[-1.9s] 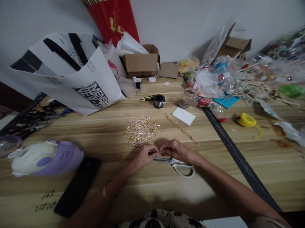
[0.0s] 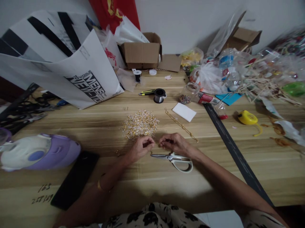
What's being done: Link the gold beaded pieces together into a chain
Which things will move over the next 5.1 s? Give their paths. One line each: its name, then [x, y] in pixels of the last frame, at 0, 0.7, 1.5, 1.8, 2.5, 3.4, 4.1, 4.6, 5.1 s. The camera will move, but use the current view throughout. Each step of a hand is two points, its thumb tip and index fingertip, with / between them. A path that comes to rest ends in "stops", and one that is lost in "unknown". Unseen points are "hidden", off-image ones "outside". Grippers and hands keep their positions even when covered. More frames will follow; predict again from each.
white-handled scissors: [172, 158] [172, 158] [172, 158] [172, 159] [173, 164] stops
short gold beaded chain: [156, 144] [155, 149] [152, 150] [152, 149] [154, 148] stops
left hand: [155, 145]/[154, 146] [153, 149]/[155, 151] [151, 155]/[151, 158] [149, 151]/[150, 153] [155, 148]/[152, 148] stops
right hand: [162, 144]/[159, 146] [159, 148]/[157, 150] [159, 149]/[158, 151] [161, 153]/[160, 156] [155, 152]/[156, 151] [155, 148]/[157, 149] stops

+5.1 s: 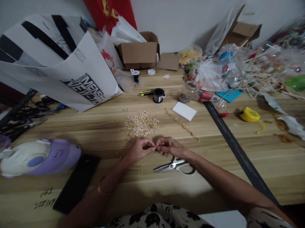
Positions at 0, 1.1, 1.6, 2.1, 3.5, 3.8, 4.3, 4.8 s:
short gold beaded chain: [155, 148] [155, 148] [155, 145] stops
right hand: [156, 150]/[158, 149] [157, 148]/[156, 149] [158, 143]/[159, 145] [158, 142]/[160, 144] [159, 140]/[161, 142] [160, 138]/[162, 141] [162, 135]/[164, 137] [159, 141]/[161, 144]

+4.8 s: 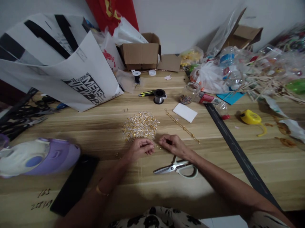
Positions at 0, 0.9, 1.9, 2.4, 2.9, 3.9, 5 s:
short gold beaded chain: [157, 146] [155, 143] [152, 149] [152, 149] [151, 153] [150, 153] [154, 150]
left hand: [156, 147]/[154, 149] [154, 142]/[152, 146] [154, 144]/[157, 146] [154, 145]/[155, 143] [149, 154]/[149, 155] [145, 155]/[145, 158] [155, 154]/[155, 157]
right hand: [160, 143]/[161, 146] [161, 140]/[163, 144] [156, 154]/[154, 154] [157, 154]/[155, 153] [155, 157]/[156, 156] [155, 155]/[155, 157] [156, 150]/[156, 151]

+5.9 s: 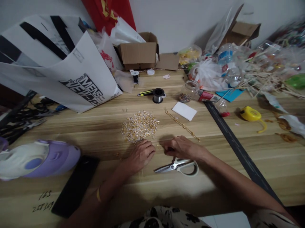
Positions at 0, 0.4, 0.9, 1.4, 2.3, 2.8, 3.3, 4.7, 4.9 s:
short gold beaded chain: [157, 151] [147, 157] [141, 156] [141, 156] [141, 156] [141, 156] [141, 156] hidden hidden
small gold beaded piece: hidden hidden hidden hidden [150, 128] [157, 125] [158, 128] [157, 144] [157, 144]
left hand: [156, 152]/[154, 155] [150, 147]/[150, 150] [137, 135]/[139, 137] [142, 133]/[144, 134] [151, 128]/[151, 130] [156, 130]/[156, 130] [158, 130]/[156, 131] [152, 155]/[151, 157] [151, 155]/[150, 158]
right hand: [169, 152]/[169, 153] [167, 148]/[170, 149] [165, 145]/[169, 147] [164, 144]/[168, 146] [168, 134]/[167, 135] [160, 126]/[157, 126] [160, 131]/[158, 132] [159, 146]/[159, 149] [159, 147]/[159, 149]

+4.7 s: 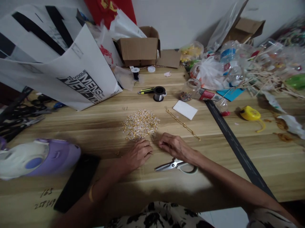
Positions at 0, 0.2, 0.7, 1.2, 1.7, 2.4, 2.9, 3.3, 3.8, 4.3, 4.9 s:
left hand: [153, 153]/[152, 155] [152, 154]/[150, 156] [153, 153]/[151, 156] [154, 150]/[153, 153] [154, 146]/[155, 148] [156, 147]/[156, 148] [156, 147]/[157, 149] [154, 146]/[154, 148] [154, 146]/[155, 149] [154, 146]/[156, 150] [155, 147]/[158, 148]

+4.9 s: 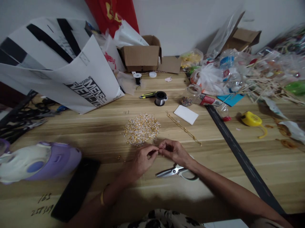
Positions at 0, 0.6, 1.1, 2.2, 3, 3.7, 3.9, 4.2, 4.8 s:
short gold beaded chain: [158, 150] [158, 152] [157, 150] [156, 151] [157, 163] [157, 160] [157, 158] [159, 156] [161, 155]
left hand: [157, 152]/[159, 153] [159, 151]/[157, 157] [158, 148]/[156, 153] [156, 148]/[157, 153] [155, 171]/[156, 172] [154, 166]/[155, 170] [154, 163]/[155, 167] [157, 161]/[157, 166] [157, 161]/[156, 164]
right hand: [158, 151]/[160, 151] [158, 153]/[159, 153] [160, 151]/[159, 150] [161, 153]/[161, 156] [162, 167]/[161, 169] [163, 148]/[162, 150] [165, 147]/[164, 148] [166, 145]/[166, 148] [165, 147]/[165, 148]

